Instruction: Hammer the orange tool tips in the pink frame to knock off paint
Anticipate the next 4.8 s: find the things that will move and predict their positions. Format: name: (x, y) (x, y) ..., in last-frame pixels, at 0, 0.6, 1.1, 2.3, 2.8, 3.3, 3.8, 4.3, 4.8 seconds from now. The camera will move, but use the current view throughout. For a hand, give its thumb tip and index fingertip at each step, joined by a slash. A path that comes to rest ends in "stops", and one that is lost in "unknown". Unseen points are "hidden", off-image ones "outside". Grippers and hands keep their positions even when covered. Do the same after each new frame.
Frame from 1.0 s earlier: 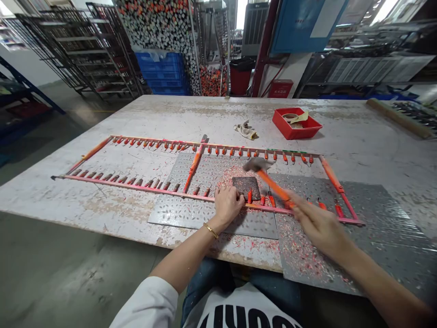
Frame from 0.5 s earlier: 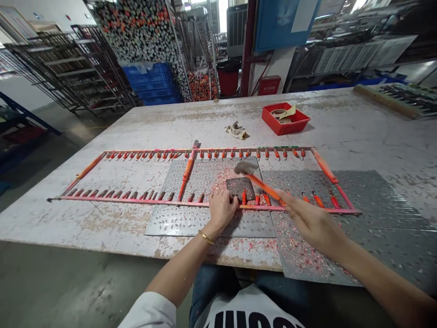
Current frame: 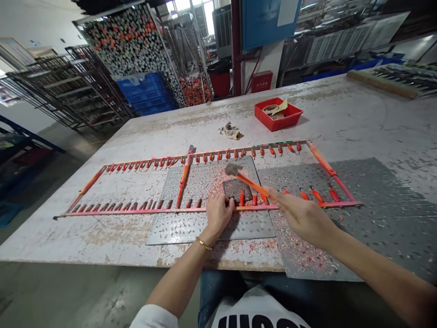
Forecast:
orange-handled claw hammer: (259, 190) (258, 202) (259, 201) hidden hidden (286, 210) (279, 212) (264, 197) (293, 221)
pink metal frame with orange tips: (185, 179) (185, 178) (184, 180) (183, 182) (177, 179) (175, 179) (175, 180) (179, 181) (179, 181)
left hand: (230, 199)/(227, 206) (230, 200)/(227, 206) (230, 200)/(228, 206) (227, 211)/(227, 209) (216, 204)/(215, 203) (205, 199)/(210, 198) (236, 203)/(238, 190) (302, 217)/(311, 200) (360, 211)/(354, 201)

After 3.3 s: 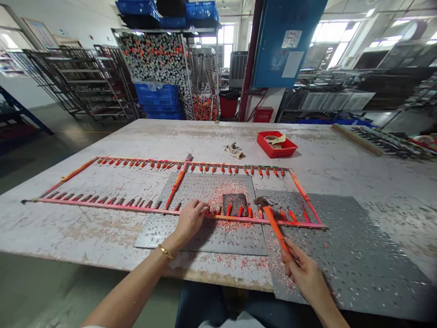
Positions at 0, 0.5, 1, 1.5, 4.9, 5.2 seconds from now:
orange-handled claw hammer: (278, 232) (273, 233) (263, 215) (292, 239) stops
pink metal frame with orange tips: (178, 183) (180, 184) (187, 184) stops
white work glove: (234, 150) (234, 150) (234, 150) (234, 150) (257, 146) (334, 195)
left hand: (204, 208)/(208, 208) (233, 217)/(237, 205) (294, 239)/(303, 224) (344, 242)/(338, 232) (256, 133)/(255, 135) (344, 178)/(341, 183)
right hand: (283, 251)/(281, 239) (286, 246)/(282, 234) (283, 243)/(277, 220) (367, 250)/(353, 232) (364, 269)/(390, 260) (380, 268)/outside

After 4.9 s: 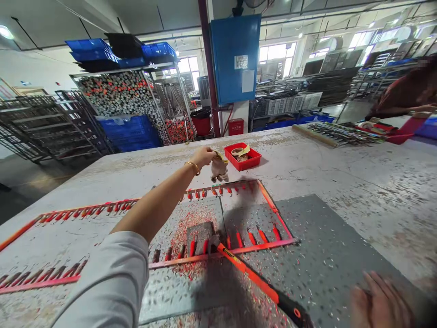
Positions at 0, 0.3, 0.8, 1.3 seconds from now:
white work glove: (219, 168) (281, 217) outside outside
left hand: (214, 155)/(215, 157) (289, 197)/(289, 201) outside outside
right hand: (351, 287)/(369, 272) (355, 295)/(410, 293) outside outside

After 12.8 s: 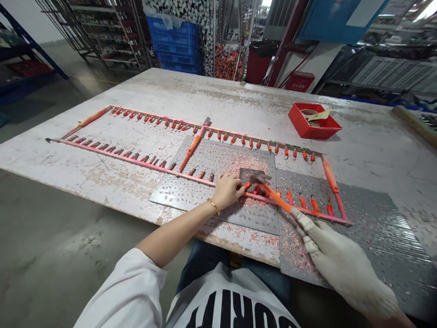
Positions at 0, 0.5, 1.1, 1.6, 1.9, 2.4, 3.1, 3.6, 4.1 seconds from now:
orange-handled claw hammer: (281, 202) (284, 200) (295, 192) (285, 197) (278, 202) (281, 197) (271, 207) (271, 208) (274, 203)
right hand: (312, 236)/(293, 211) (315, 236)/(296, 209) (313, 233)/(296, 206) (307, 232)/(290, 209) (307, 233)/(291, 208) (308, 231)/(296, 205) (300, 235)/(282, 211) (298, 231)/(281, 210) (300, 229)/(285, 207)

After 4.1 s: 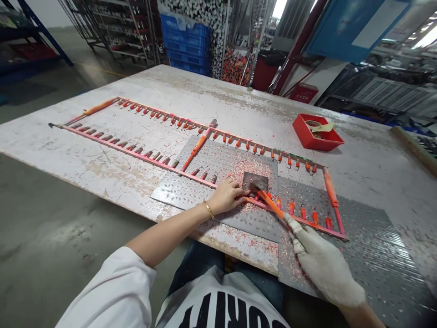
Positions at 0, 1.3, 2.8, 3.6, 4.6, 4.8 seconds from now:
orange-handled claw hammer: (276, 209) (285, 207) (273, 209) (297, 202) (273, 209) (280, 206)
right hand: (301, 236)/(286, 213) (309, 242)/(298, 216) (300, 240)/(284, 218) (306, 238)/(298, 212) (301, 240)/(287, 217) (303, 242)/(290, 216)

